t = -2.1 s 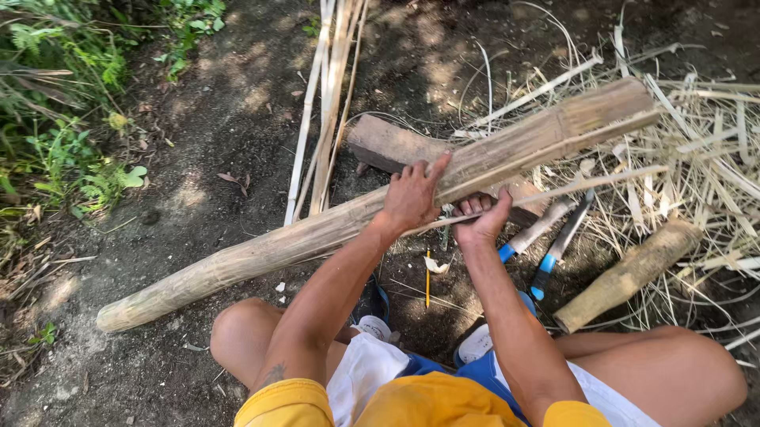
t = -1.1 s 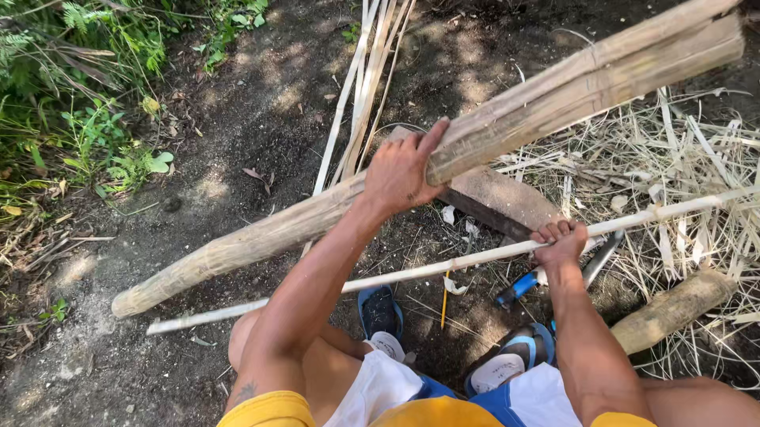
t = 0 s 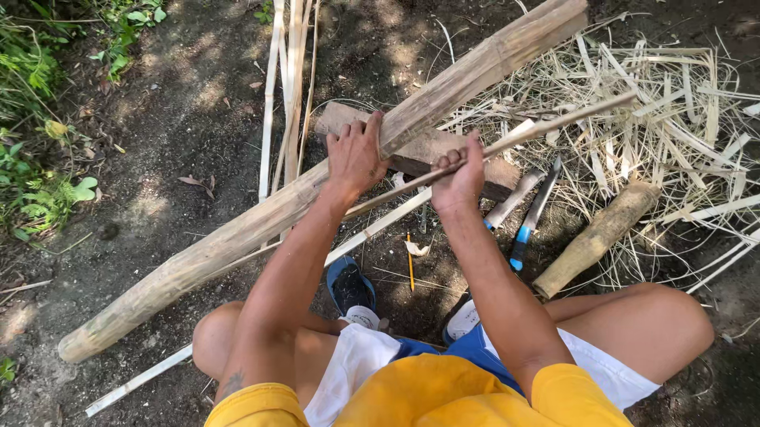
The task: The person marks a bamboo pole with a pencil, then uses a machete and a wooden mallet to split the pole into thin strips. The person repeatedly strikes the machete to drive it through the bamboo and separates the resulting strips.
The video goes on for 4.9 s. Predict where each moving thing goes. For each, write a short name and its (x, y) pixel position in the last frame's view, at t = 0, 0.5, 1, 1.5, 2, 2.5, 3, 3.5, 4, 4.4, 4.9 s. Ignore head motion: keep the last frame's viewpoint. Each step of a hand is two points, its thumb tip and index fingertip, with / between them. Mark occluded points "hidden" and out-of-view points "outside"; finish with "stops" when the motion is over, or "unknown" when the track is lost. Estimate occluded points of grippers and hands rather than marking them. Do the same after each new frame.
bamboo pole: (344, 168) (331, 162) (318, 156) (332, 162) (341, 179) (346, 182) (344, 187) (338, 203) (352, 188) (304, 152) (337, 182)
thin bamboo strip: (392, 193) (377, 251) (364, 279) (339, 276) stops
thin bamboo strip: hidden hidden hidden hidden (382, 180) (382, 199) (387, 194) (376, 213) (387, 210) (370, 259) (340, 243)
left hand: (386, 164)/(377, 109) (367, 158)/(379, 113) (367, 148)/(346, 98) (386, 142)/(365, 103) (394, 147)/(373, 120) (417, 160)/(386, 142) (428, 170)/(423, 109) (426, 181)/(442, 140) (411, 186)/(411, 123) (339, 158)/(343, 85) (386, 168)/(405, 112)
right hand: (476, 133)/(466, 156) (501, 193)/(491, 209) (495, 181)/(485, 199) (445, 143)/(434, 134) (453, 147)/(438, 137) (473, 156)/(451, 150) (478, 149)/(456, 174) (453, 165)/(450, 184) (458, 164)/(456, 183) (486, 203)/(487, 217) (462, 191)/(459, 205)

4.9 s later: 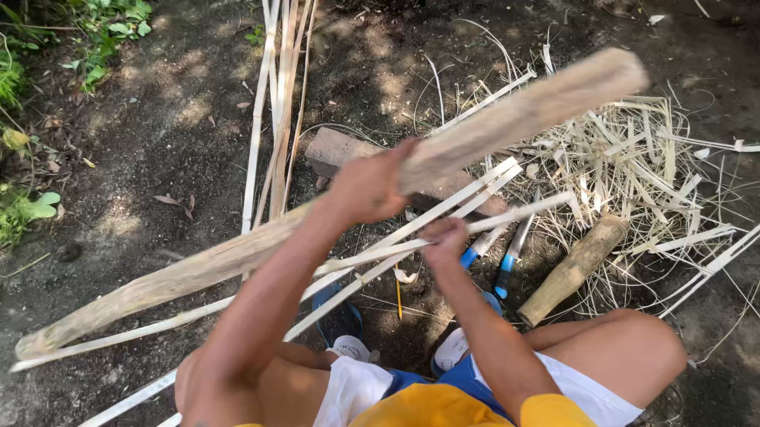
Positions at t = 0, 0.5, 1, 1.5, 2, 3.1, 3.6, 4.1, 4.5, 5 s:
bamboo pole: (338, 208) (327, 216) (322, 194) (320, 190) (265, 154) (342, 214) (340, 199) (232, 133) (272, 143) (264, 149)
thin bamboo strip: (332, 266) (367, 263) (313, 282) stops
thin bamboo strip: hidden hidden (408, 202) (374, 228) (337, 273) (319, 261) stops
thin bamboo strip: hidden hidden hidden hidden hidden hidden (373, 226) (333, 273) (323, 270) (327, 277)
left hand: (388, 197)/(410, 144) (398, 214)/(406, 161) (407, 152)/(388, 142) (391, 175)/(386, 145) (326, 130)/(335, 97) (424, 180)/(404, 161) (423, 174)/(392, 169) (295, 65)/(279, 65) (318, 122)/(308, 132) (318, 127)/(315, 138)
right hand: (455, 219)/(451, 233) (482, 200)/(469, 209) (456, 173)/(443, 178) (465, 196)/(454, 219) (467, 243)/(464, 256) (452, 181)/(438, 179) (461, 183)/(444, 203) (460, 228)/(455, 243) (450, 241)/(445, 254) (449, 239)/(444, 249)

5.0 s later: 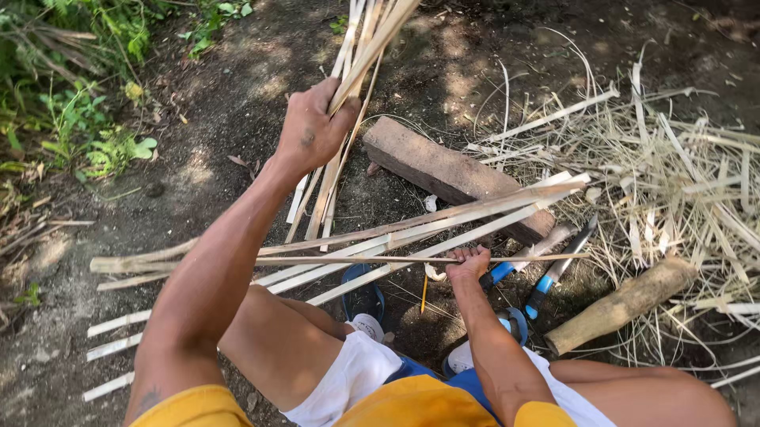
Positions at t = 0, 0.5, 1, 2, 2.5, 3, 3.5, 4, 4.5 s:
bamboo pole: (315, 125) (380, 192) (356, 144) (367, 158) (412, 185) (381, 224) (341, 220) stops
thin bamboo strip: (338, 264) (338, 264) (338, 264) (338, 264) (338, 264) (338, 264) (338, 264) (338, 264) (363, 249)
thin bamboo strip: (344, 288) (344, 288) (344, 288) (344, 288) (344, 288) (344, 288) (344, 288) (344, 288) (360, 261)
thin bamboo strip: (338, 254) (338, 254) (338, 254) (338, 254) (338, 254) (338, 254) (338, 254) (338, 254) (365, 239)
thin bamboo strip: (356, 259) (400, 201) (413, 160) (375, 243) (365, 248) (390, 253) (368, 253) (342, 261) (361, 237)
left hand: (368, 108)/(364, 120) (379, 220)/(373, 182) (418, 136)/(390, 125) (400, 169)/(385, 168) (441, 206)/(427, 200) (403, 239)/(389, 228) (445, 261)/(445, 260) (431, 254)/(446, 258) (443, 229)/(445, 228)
right hand: (483, 241)/(476, 250) (548, 153)/(507, 138) (476, 133)/(453, 140) (453, 219)/(446, 231) (429, 217)/(422, 212) (442, 231)/(428, 235) (471, 231)/(468, 188) (486, 259)/(472, 219) (497, 244)/(493, 227)

